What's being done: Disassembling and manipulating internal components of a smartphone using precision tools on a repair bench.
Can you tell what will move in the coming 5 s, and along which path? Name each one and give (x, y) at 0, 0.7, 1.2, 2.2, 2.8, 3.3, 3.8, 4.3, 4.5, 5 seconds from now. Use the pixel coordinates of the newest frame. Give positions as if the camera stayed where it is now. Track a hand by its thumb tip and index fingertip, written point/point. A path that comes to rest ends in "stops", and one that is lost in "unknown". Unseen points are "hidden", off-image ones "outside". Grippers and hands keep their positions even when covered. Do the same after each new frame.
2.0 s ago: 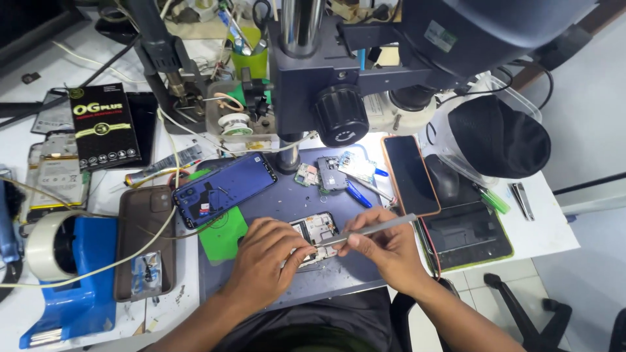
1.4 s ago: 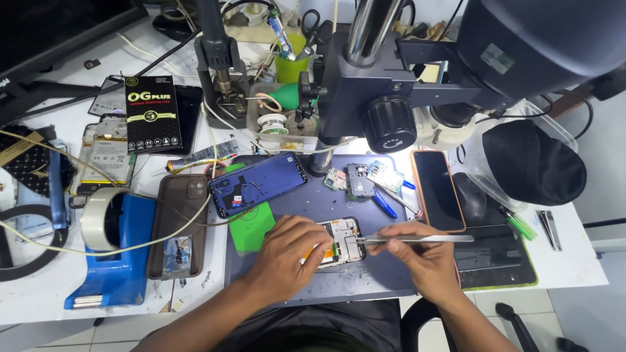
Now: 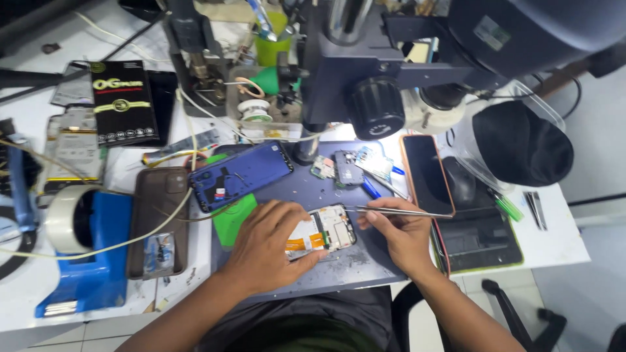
slim metal scalpel tool: (399, 211) (393, 231) (370, 261) (363, 268) (347, 273) (345, 271) (345, 272) (346, 273) (353, 274) (385, 242)
right hand: (368, 213)/(368, 206) (356, 224)/(355, 214) (340, 244)/(340, 230) (339, 246)/(335, 234) (330, 246)/(320, 239) (328, 250)/(319, 240) (328, 252)/(323, 244) (328, 253)/(323, 245) (335, 242)/(328, 238) (347, 227)/(350, 217)

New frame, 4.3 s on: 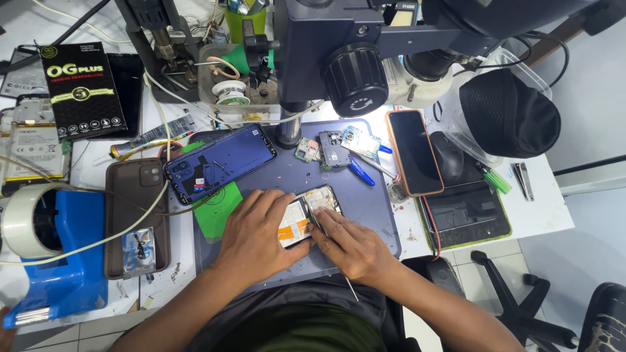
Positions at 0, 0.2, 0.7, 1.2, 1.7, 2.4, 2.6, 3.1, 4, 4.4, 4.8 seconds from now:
opened smartphone with orange flex cable: (299, 219) (300, 219) (304, 219) (292, 228) (292, 228) (292, 228) (292, 228) (291, 227) (296, 220) (285, 229) (285, 229)
slim metal scalpel tool: (335, 258) (342, 259) (373, 224) (384, 212) (374, 210) (375, 210) (381, 213) (367, 233) (346, 213) (289, 190) (285, 190)
clear glass bottle with metal top: hidden hidden (78, 95) (78, 95) (104, 98) (124, 99) (130, 114) (190, 237) (226, 215) stops
left hand: (308, 238)/(292, 196) (311, 240)/(293, 197) (309, 241)/(294, 196) (224, 136)/(177, 116) (107, 73)/(76, 60) (111, 78)/(77, 46) (104, 87)/(54, 35) (184, 240)/(180, 185) (212, 234)/(193, 195) (282, 327)/(270, 324) (236, 313)/(257, 299)
right hand: (315, 239)/(310, 231) (322, 227)/(315, 224) (334, 211)/(337, 201) (349, 201)/(349, 188) (339, 204)/(338, 193) (341, 204)/(338, 193) (345, 206)/(341, 195) (333, 223)/(326, 200) (308, 216)/(305, 202) (259, 202)/(262, 193) (260, 199)/(261, 196)

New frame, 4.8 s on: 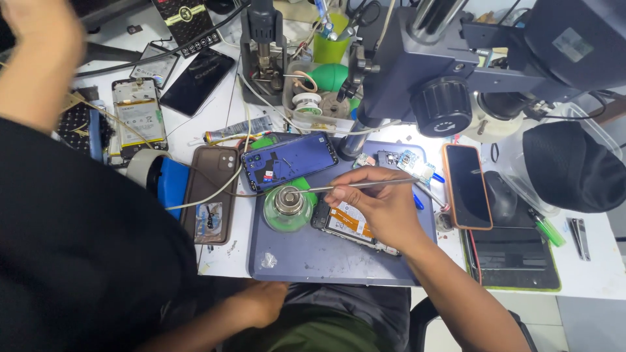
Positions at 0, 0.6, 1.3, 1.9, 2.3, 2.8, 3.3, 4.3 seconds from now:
opened smartphone with orange flex cable: (350, 221) (377, 224) (378, 216) (376, 215) (364, 223) (357, 224) (359, 228) (373, 217)
slim metal scalpel tool: (357, 186) (445, 209) (438, 227) (436, 230) (401, 208) (359, 183) (351, 180) (439, 216)
left hand: (269, 299)/(288, 292) (367, 245)/(371, 212) (371, 246)/(364, 210) (370, 246)/(363, 210) (367, 249)/(361, 207) (367, 249)/(358, 212) stops
right hand: (335, 189)/(333, 187) (420, 200)/(419, 199) (419, 216)/(418, 215) (411, 220)/(416, 217) (377, 204)/(380, 199) (336, 184)/(337, 182) (336, 181)/(334, 180) (413, 211)/(416, 208)

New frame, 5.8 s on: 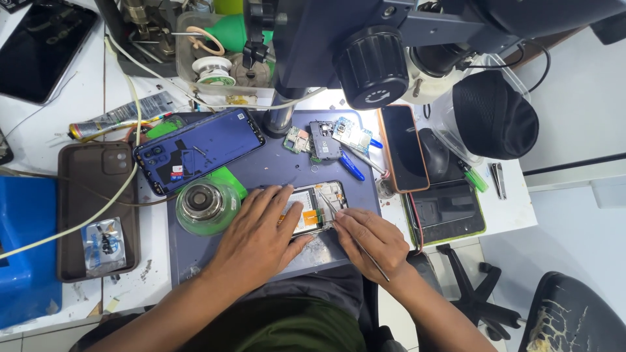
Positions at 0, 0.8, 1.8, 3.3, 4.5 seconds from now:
opened smartphone with orange flex cable: (307, 209) (308, 209) (311, 206) (311, 205) (327, 217)
slim metal scalpel tool: (358, 242) (360, 225) (336, 250) (335, 248) (429, 192)
left hand: (311, 237)/(297, 206) (312, 239)/(298, 206) (310, 237)/(300, 206) (311, 236)/(301, 206) (315, 222)/(319, 193)
right hand: (338, 227)/(338, 218) (337, 212)/(337, 206) (323, 235)/(321, 222) (324, 235)/(321, 221) (403, 193)/(403, 181)

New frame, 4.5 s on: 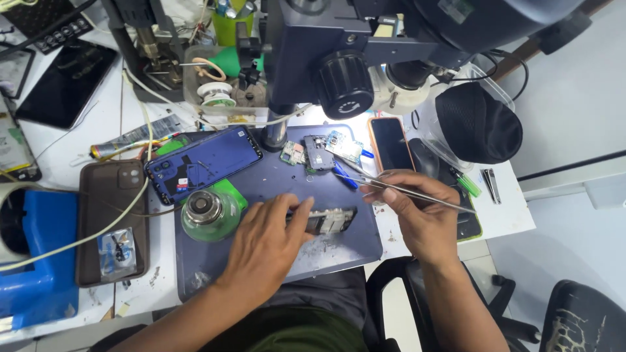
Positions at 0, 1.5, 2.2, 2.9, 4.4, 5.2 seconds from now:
opened smartphone with orange flex cable: (318, 221) (321, 236) (320, 240) (315, 220) (311, 208) (311, 207)
slim metal scalpel tool: (406, 192) (416, 221) (406, 223) (412, 222) (376, 251) (384, 227)
left hand: (309, 226)/(309, 198) (321, 241)/(312, 232) (320, 246)/(308, 236) (310, 229)/(303, 218) (309, 214)/(299, 209) (300, 216)/(300, 206)
right hand: (383, 193)/(382, 183) (390, 225)/(392, 219) (377, 232)/(385, 216) (388, 222)/(389, 216) (354, 241)/(358, 229) (351, 212)/(359, 217)

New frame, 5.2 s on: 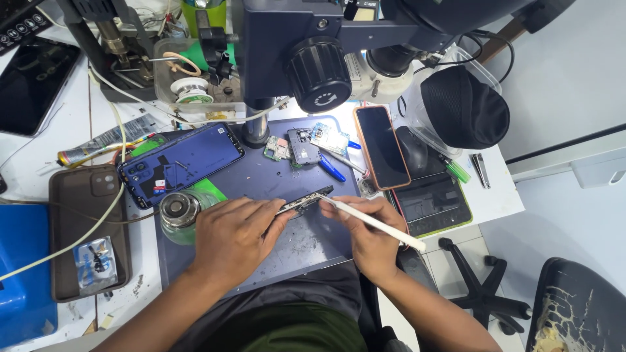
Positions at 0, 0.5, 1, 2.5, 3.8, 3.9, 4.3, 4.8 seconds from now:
opened smartphone with orange flex cable: (295, 204) (296, 204) (296, 207) (300, 216) stops
slim metal scalpel tool: (372, 221) (365, 201) (363, 199) (368, 194) (378, 201) (381, 202) (373, 195) (375, 201)
right hand: (337, 208)/(345, 213) (343, 198)/(346, 201) (339, 200)/(343, 201) (338, 207)/(343, 201) (334, 210)/(340, 200) (333, 209)/(340, 200) (332, 206)/(334, 198) (331, 213)/(334, 202)

